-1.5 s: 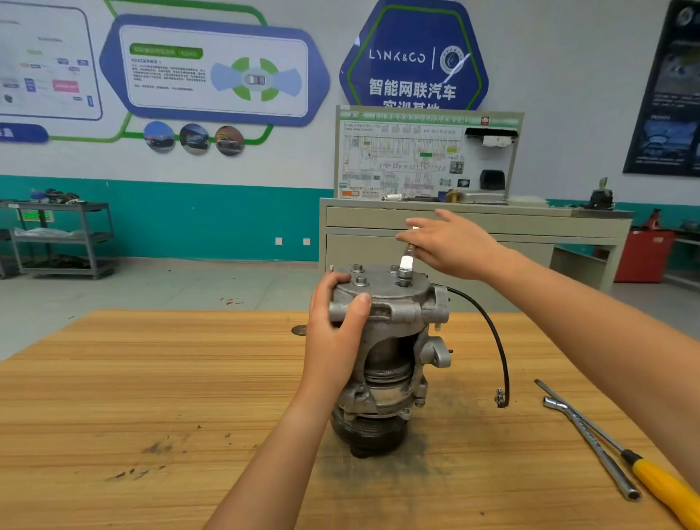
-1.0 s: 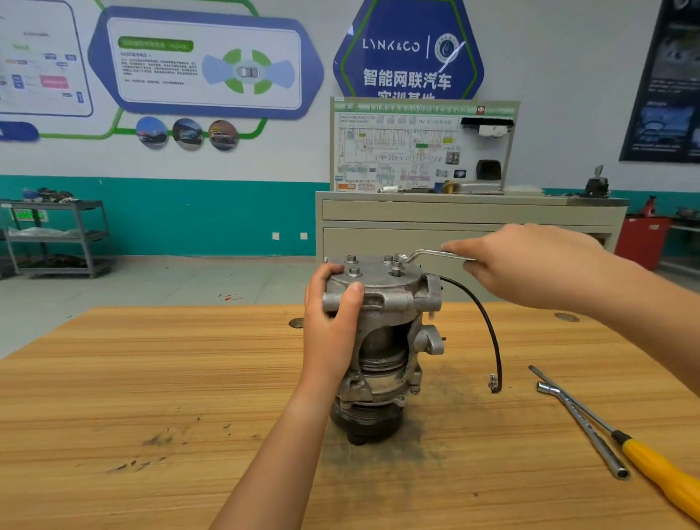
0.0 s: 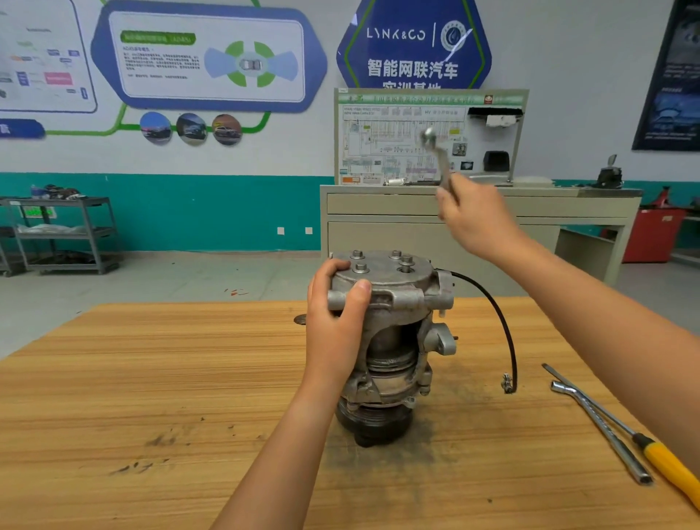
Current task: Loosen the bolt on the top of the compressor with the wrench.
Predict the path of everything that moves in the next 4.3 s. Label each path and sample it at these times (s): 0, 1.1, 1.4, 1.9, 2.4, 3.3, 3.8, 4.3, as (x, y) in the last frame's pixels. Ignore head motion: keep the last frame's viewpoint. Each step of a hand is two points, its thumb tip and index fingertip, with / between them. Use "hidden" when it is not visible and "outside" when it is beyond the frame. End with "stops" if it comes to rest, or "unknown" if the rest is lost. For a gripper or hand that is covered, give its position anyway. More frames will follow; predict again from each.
silver offset ring wrench: (447, 188) (504, 257) (498, 234) (500, 259) (426, 191) (505, 257) (443, 179) (499, 259)
right hand: (436, 186)/(435, 199) (481, 248)/(458, 247) (478, 232)/(455, 238) (467, 265)/(460, 251) (405, 189)/(400, 177) (498, 275)/(496, 257) (433, 175)/(436, 178) (478, 245)/(440, 224)

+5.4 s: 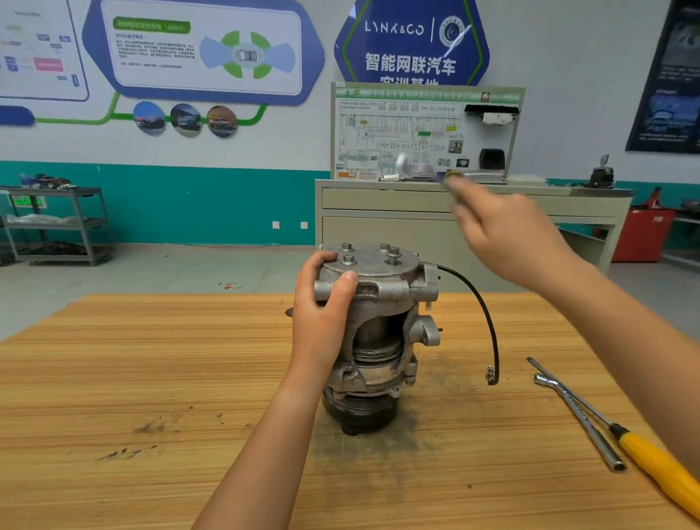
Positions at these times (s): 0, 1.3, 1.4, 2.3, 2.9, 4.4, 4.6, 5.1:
silver offset ring wrench: (465, 203) (492, 215) (490, 249) (483, 248) (429, 204) (406, 216) (465, 186) (487, 250)
right hand: (447, 200)/(434, 178) (467, 213)/(455, 204) (465, 235)/(445, 217) (446, 239)/(428, 229) (410, 196)/(404, 189) (408, 209)/(400, 207) (454, 190)/(443, 181) (483, 240)/(438, 223)

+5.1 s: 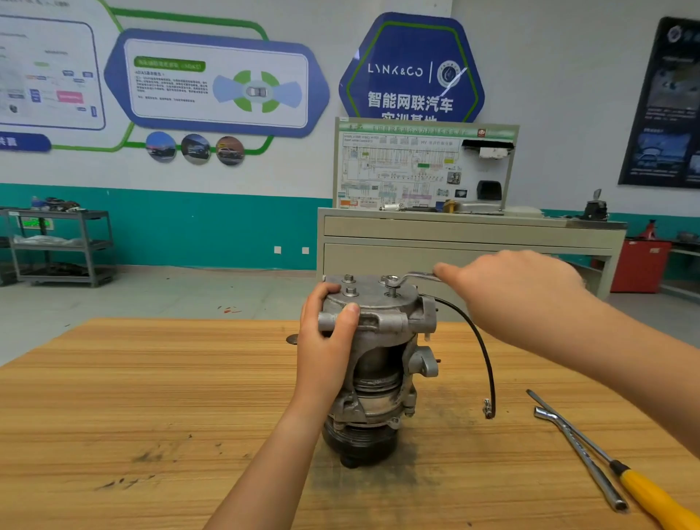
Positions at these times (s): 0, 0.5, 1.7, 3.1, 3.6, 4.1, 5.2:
silver offset ring wrench: (481, 286) (463, 270) (479, 291) (466, 286) (381, 258) (473, 259) (454, 308)
steel hex bolt: (393, 287) (394, 289) (392, 288) (391, 289) (395, 287) (393, 288) (273, 281)
left hand: (359, 304)/(352, 282) (358, 302)/(349, 284) (357, 304)/(351, 284) (357, 303)/(350, 283) (361, 303)/(349, 283) (358, 299)/(350, 284) (273, 277)/(278, 263)
right hand: (477, 277)/(435, 259) (457, 280)/(448, 269) (458, 290)/(444, 276) (453, 282)/(434, 277) (370, 255)/(357, 247) (456, 254)/(444, 246) (421, 295)/(416, 300)

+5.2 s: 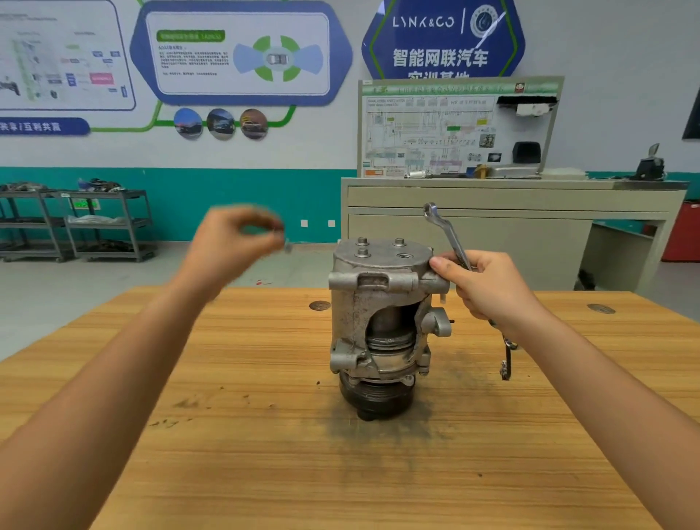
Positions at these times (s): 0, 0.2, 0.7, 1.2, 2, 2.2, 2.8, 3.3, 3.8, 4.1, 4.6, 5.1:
silver offset ring wrench: (468, 268) (467, 270) (468, 265) (453, 251) (449, 235) (454, 240) (418, 229) (425, 185) (493, 249) (489, 248) (504, 250) (437, 198)
steel hex bolt: (284, 242) (210, 377) (225, 374) (240, 371) stops
steel hex bolt: (362, 252) (362, 252) (362, 252) (371, 255) (374, 257) (377, 257) (381, 257) (381, 260) (381, 260) (414, 247) (417, 253) (410, 256)
left hand: (286, 240)/(290, 225) (215, 385)/(221, 379) (286, 315)/(282, 289) (369, 273)/(342, 237) (384, 272)/(341, 237) (384, 269)/(343, 236) (383, 275)/(355, 238) (339, 240)/(350, 238) (405, 277)/(389, 276) (411, 277)/(394, 277) (367, 261)/(360, 269) (344, 259)/(353, 244)
right hand: (434, 255)/(430, 261) (434, 255)/(428, 258) (435, 242)/(420, 240) (406, 237)/(396, 237) (427, 239)/(411, 229) (431, 246)/(401, 230) (403, 230)/(388, 226) (393, 176)/(398, 177) (465, 240)/(451, 236) (467, 236)/(448, 232) (485, 251)/(465, 230) (426, 194)/(431, 193)

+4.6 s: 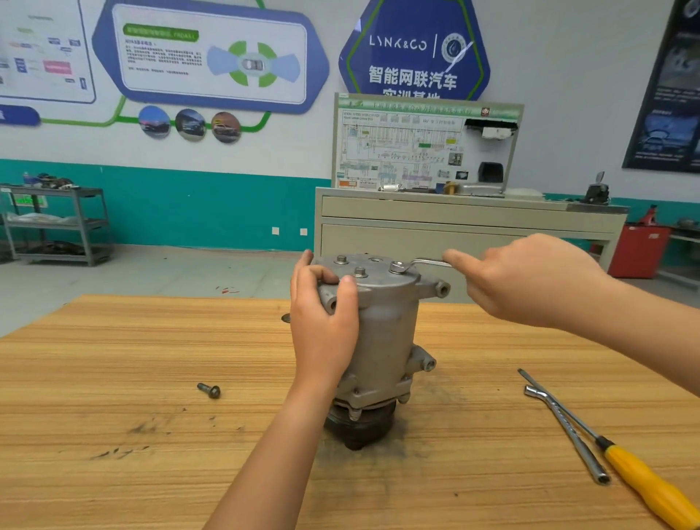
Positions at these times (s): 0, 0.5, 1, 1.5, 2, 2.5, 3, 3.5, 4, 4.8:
silver offset ring wrench: (481, 269) (416, 214) (479, 272) (482, 261) (481, 268) (480, 272) (404, 243) (478, 256) (484, 273) (402, 242)
left hand: (347, 276)/(341, 285) (324, 273)/(333, 258) (339, 275)/(340, 266) (343, 276)/(340, 266) (344, 275)/(339, 265) (346, 276)/(340, 265) (333, 277)/(337, 264) (341, 276)/(339, 267) (346, 275)/(341, 268) (334, 274)/(339, 264)
right hand: (463, 269)/(444, 247) (406, 210)/(410, 209) (474, 259)/(443, 249) (480, 259)/(455, 265) (485, 264)/(447, 263) (481, 271)/(465, 275) (400, 239)/(392, 235) (461, 249)/(438, 232) (480, 263)/(444, 264) (399, 238)/(391, 232)

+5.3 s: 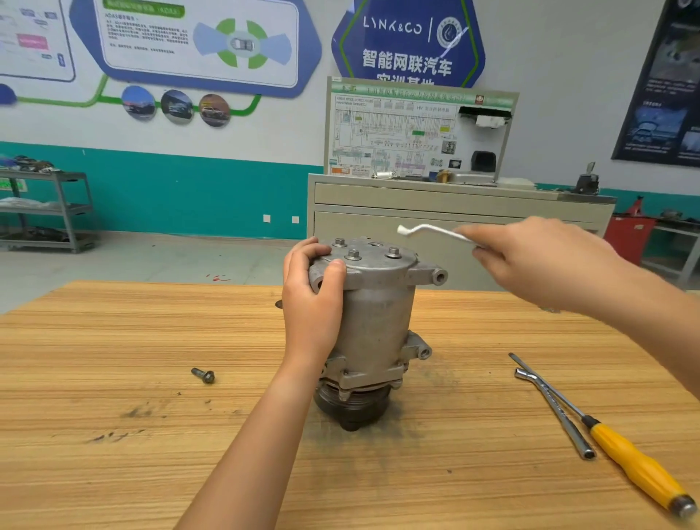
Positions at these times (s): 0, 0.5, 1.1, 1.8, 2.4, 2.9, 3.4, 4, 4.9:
silver offset ring wrench: (479, 244) (483, 257) (393, 225) (480, 257) (462, 235) (465, 190) (477, 257) (485, 245) (485, 180)
left hand: (335, 258)/(337, 248) (336, 257)/(338, 248) (326, 259)/(333, 243) (339, 259)/(340, 249) (341, 261)/(339, 250) (320, 259)/(332, 241) (325, 257)/(333, 246) stops
right hand: (469, 237)/(444, 224) (492, 253)/(449, 231) (390, 218)/(382, 213) (472, 242)/(447, 237) (466, 243)/(456, 220) (454, 202)/(444, 186) (475, 244)/(436, 232) (478, 237)/(455, 237) (473, 184)/(475, 190)

